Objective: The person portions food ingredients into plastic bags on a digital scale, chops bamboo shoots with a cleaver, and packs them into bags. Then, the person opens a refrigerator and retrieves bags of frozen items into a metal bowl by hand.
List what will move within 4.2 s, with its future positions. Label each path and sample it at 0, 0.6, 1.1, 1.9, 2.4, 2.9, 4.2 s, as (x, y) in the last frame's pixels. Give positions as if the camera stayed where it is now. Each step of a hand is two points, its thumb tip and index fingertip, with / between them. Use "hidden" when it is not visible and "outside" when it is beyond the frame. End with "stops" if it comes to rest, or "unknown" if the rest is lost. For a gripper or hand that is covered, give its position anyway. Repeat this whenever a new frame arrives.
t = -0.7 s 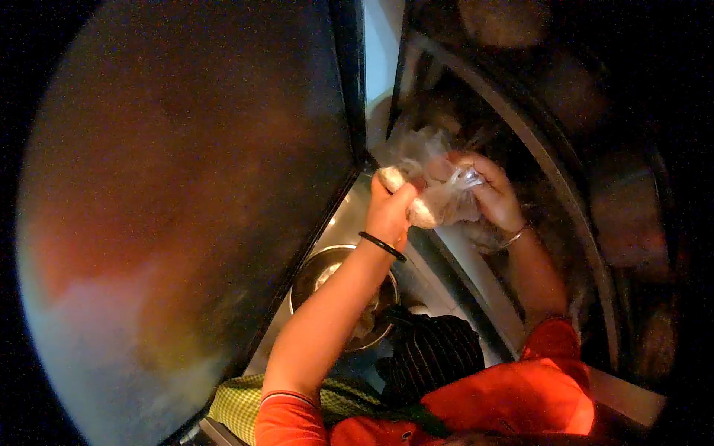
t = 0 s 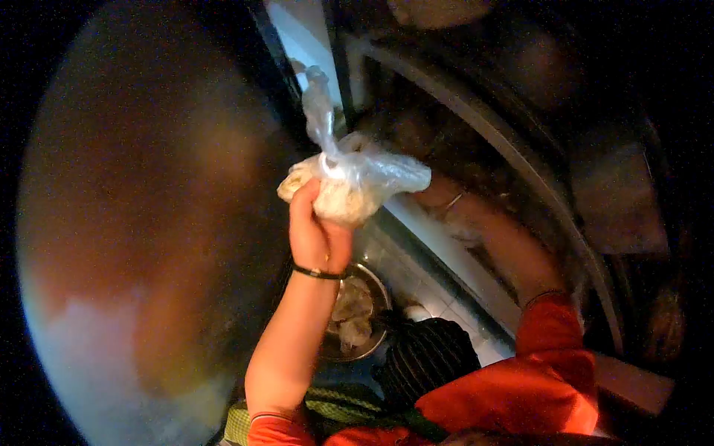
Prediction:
knotted clear plastic bag of pale food pieces: (348, 185) (346, 190) (396, 189) (360, 208) (364, 209) (362, 243) (376, 183)
clear plastic bag with a yellowish frozen lump: hidden hidden hidden hidden (436, 135) (457, 161) hidden
left hand: (310, 185)/(320, 165) (311, 181)/(325, 164) (381, 188)/(372, 178) (324, 204)/(333, 185) (323, 202)/(334, 181) (329, 241)/(343, 214) (423, 158)/(398, 140)
right hand: (391, 178)/(383, 164) (390, 131)/(393, 105) (414, 152)/(413, 127) (430, 111)/(431, 93) (448, 89)/(443, 83) (499, 155)/(478, 152) (381, 274)/(373, 257)

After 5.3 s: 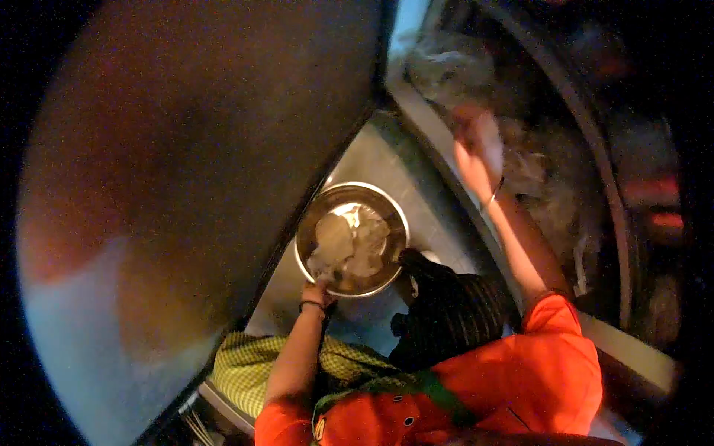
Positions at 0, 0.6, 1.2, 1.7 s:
left hand: (327, 278)/(321, 274) (430, 110)/(434, 99) (482, 118)/(491, 101) (505, 149)/(520, 124)
right hand: (463, 135)/(458, 116) (497, 70)/(492, 64) (528, 76)/(524, 71) (530, 73)/(528, 69)

